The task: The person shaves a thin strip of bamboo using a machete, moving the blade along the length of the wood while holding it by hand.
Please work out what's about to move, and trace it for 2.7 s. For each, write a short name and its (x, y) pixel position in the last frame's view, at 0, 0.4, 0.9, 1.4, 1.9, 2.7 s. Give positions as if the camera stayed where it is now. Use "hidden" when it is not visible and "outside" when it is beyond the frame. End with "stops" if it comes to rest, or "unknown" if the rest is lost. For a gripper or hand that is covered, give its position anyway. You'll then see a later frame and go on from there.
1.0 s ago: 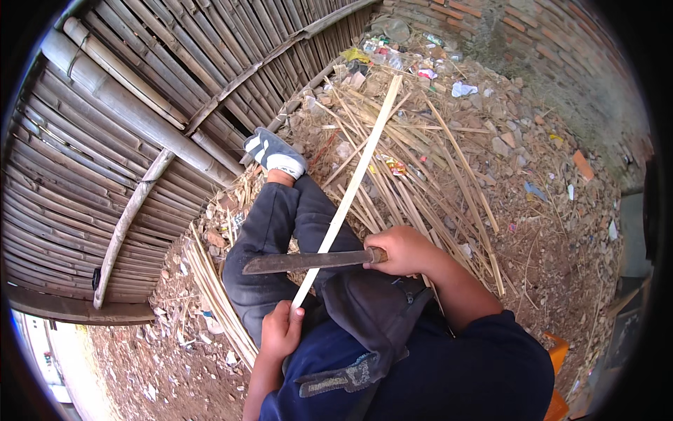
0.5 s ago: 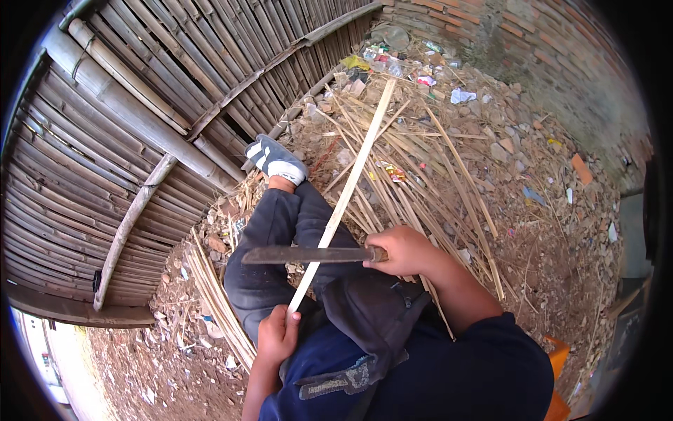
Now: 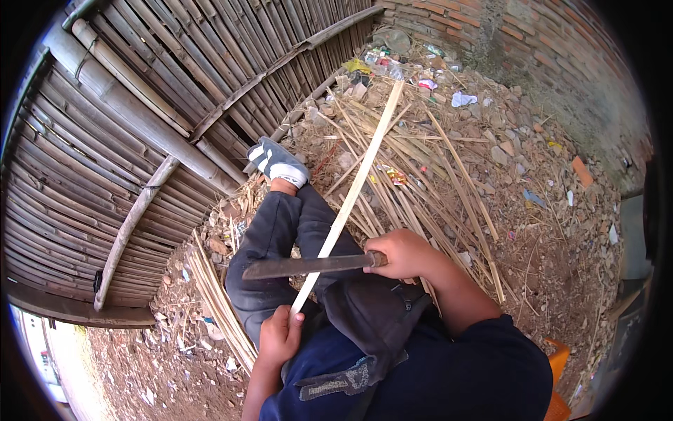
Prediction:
machete with dark blade: (313, 265) (316, 256) (320, 242) (315, 257) stops

